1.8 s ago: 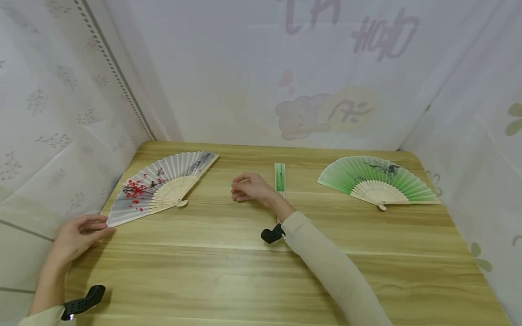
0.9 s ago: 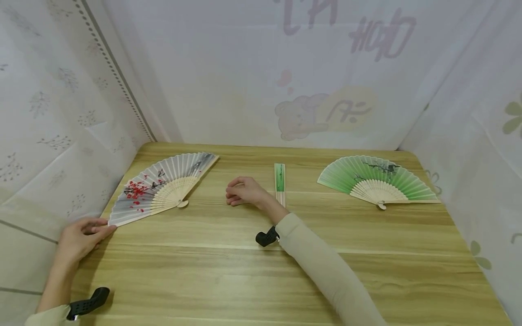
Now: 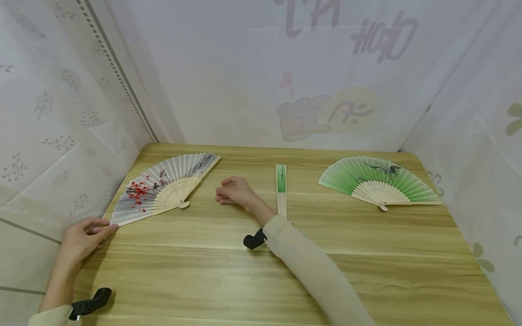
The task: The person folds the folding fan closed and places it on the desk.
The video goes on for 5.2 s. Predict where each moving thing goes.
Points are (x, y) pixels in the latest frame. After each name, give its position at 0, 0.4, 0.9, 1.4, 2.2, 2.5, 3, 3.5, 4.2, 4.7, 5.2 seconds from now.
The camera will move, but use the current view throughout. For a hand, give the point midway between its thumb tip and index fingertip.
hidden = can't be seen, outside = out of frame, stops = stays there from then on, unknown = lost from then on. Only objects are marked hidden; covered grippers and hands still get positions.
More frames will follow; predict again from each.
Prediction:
white folding fan with red blossoms: (166, 187) (166, 187) (166, 187) (166, 187) (166, 187) (166, 185) (166, 185) (166, 184) (170, 180) (176, 167) (193, 156)
left hand: (103, 227) (102, 227) (102, 227) (102, 227) (102, 227) (102, 227) (102, 229) (102, 229) (105, 224) (109, 211) (128, 194)
right hand: (211, 188) (204, 185) (198, 185) (190, 186) (186, 185) (186, 185) (186, 185) (186, 187) (191, 184) (198, 175) (217, 170)

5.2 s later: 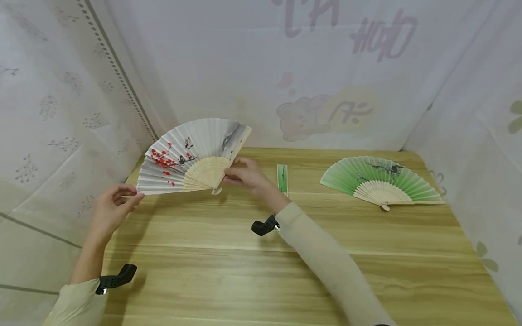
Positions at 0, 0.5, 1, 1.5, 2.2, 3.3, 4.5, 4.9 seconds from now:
white folding fan with red blossoms: (195, 157) (229, 154) (260, 151) (283, 154) (286, 158) (281, 154) (278, 159) (278, 160)
left hand: (131, 195) (162, 178) (192, 166) (215, 162) (219, 163) (214, 155) (224, 143) (227, 143)
right hand: (219, 170) (249, 171) (277, 171) (297, 177) (302, 182) (295, 179) (288, 178) (288, 181)

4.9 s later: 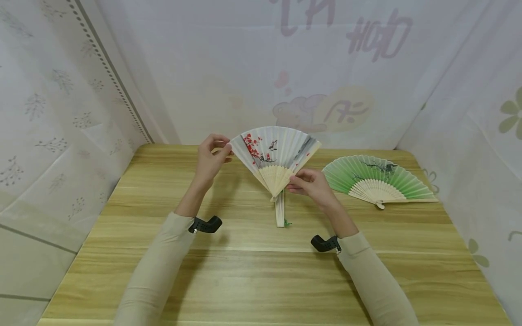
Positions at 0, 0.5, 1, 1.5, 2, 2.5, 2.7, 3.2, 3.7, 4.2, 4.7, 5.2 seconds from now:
white folding fan with red blossoms: (274, 160) (274, 163) (274, 166) (275, 167) (276, 168) (275, 169) (276, 169) (275, 169) (274, 170) (274, 171) (274, 172) (275, 175)
left hand: (222, 143) (225, 143) (227, 144) (228, 147) (231, 146) (234, 146) (234, 146) (235, 145) (238, 145) (240, 145) (241, 145) (243, 149)
right hand: (284, 180) (282, 181) (282, 184) (283, 184) (283, 183) (281, 184) (281, 184) (280, 184) (278, 185) (276, 185) (276, 186) (278, 189)

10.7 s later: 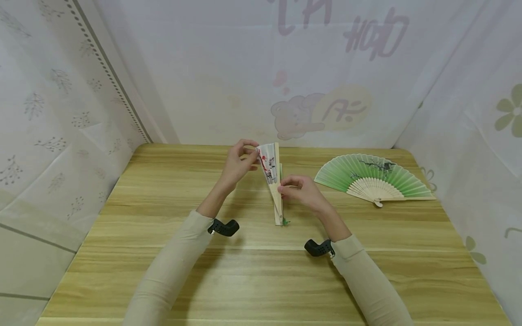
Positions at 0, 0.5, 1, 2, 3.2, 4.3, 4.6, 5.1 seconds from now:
left hand: (251, 149) (252, 150) (253, 151) (254, 150) (253, 152) (254, 152) (256, 155) (263, 176)

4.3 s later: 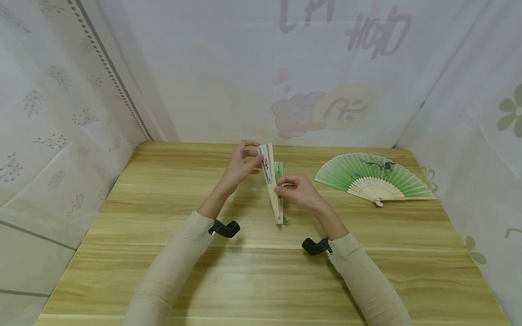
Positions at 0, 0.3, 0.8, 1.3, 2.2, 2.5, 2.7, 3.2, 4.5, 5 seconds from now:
white folding fan with red blossoms: (272, 182) (273, 180) (274, 178) (270, 178) (259, 183) (256, 186) (254, 187) (251, 190) stops
left hand: (255, 151) (257, 154) (263, 175) (262, 180) (248, 188) (245, 191) (244, 192) (240, 195) (240, 198) (239, 199)
right hand: (268, 189) (270, 187) (269, 183) (267, 181) (253, 189) (249, 193) (248, 194) (245, 197) stops

